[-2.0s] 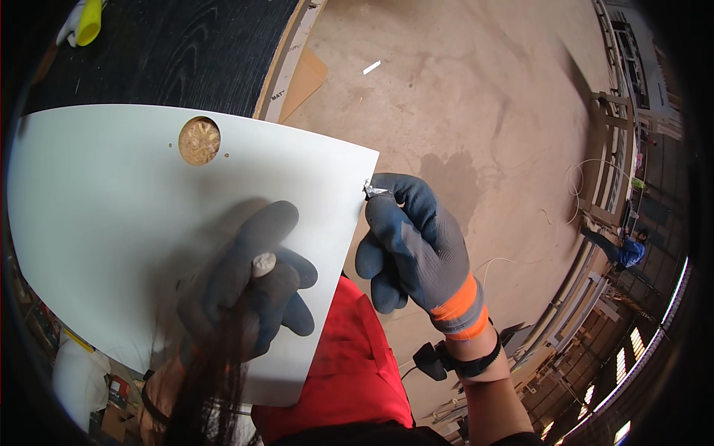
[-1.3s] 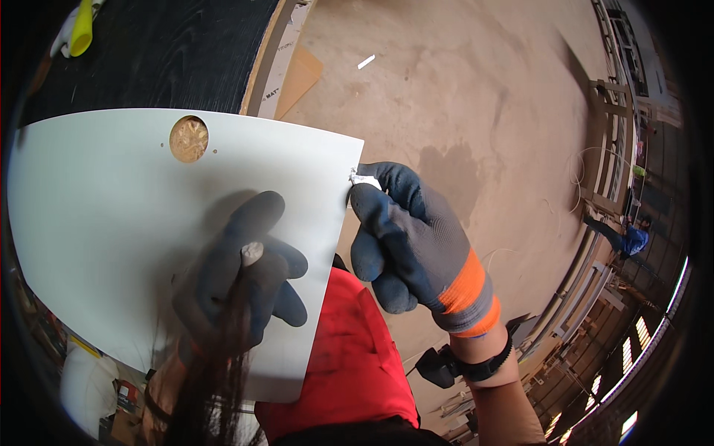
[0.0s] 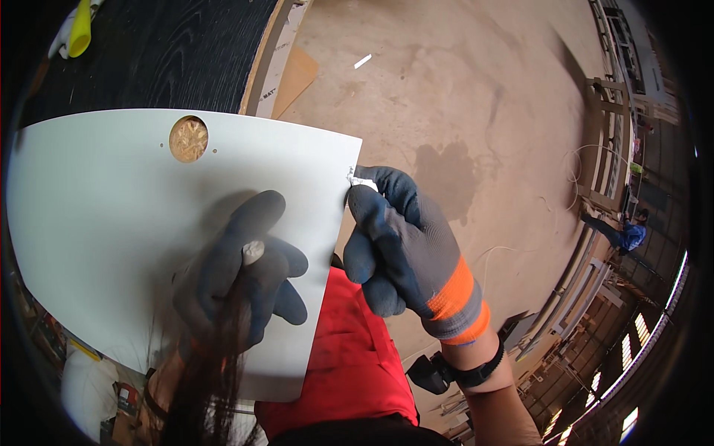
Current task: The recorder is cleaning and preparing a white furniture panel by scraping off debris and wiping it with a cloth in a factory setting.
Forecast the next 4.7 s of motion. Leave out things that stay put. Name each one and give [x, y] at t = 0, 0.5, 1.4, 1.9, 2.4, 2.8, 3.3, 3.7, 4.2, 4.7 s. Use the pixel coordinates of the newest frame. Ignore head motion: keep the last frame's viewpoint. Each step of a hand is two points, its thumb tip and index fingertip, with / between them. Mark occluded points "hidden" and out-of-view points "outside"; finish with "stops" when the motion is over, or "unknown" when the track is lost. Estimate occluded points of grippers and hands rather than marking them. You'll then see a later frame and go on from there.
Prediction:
small metal scraper blade: [364, 183] [372, 165] [366, 173] [366, 177] [363, 169] [368, 167] [363, 168] [371, 159] [366, 177] [369, 174]
left hand: [257, 255]/[261, 198] [258, 254]/[265, 196] [265, 250]/[267, 186] [263, 254]/[270, 194] [259, 254]/[266, 197] [258, 254]/[264, 193] [260, 255]/[267, 198] [266, 255]/[270, 199] [277, 264]/[274, 204] [268, 255]/[270, 190]
right hand: [376, 199]/[352, 196] [384, 174]/[357, 184] [375, 187]/[352, 178] [376, 189]/[358, 180] [378, 191]/[355, 185] [383, 181]/[354, 177] [376, 190]/[357, 173] [379, 181]/[359, 177] [380, 184]/[358, 200] [385, 179]/[361, 195]

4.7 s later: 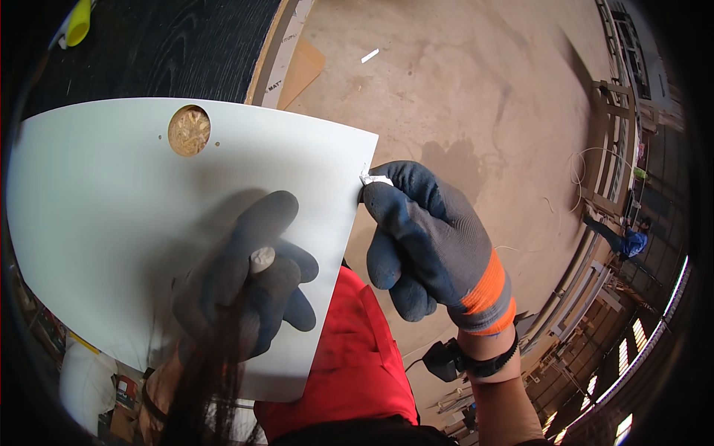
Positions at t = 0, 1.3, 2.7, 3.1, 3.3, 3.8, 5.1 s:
right hand: [395, 186]/[368, 201] [403, 188]/[365, 202] [396, 182]/[370, 202] [396, 186]/[370, 204] [397, 188]/[371, 206] [411, 194]/[372, 201] [397, 191]/[369, 214]

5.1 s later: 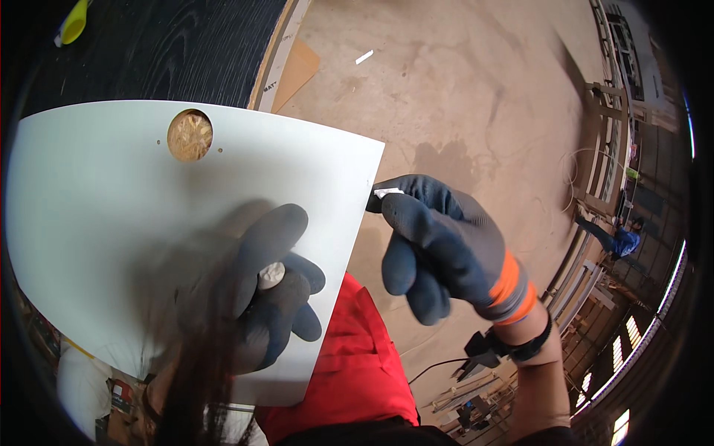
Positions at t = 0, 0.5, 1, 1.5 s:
right hand: [403, 197]/[373, 219] [393, 189]/[366, 204] [403, 190]/[371, 196] [404, 190]/[371, 198]

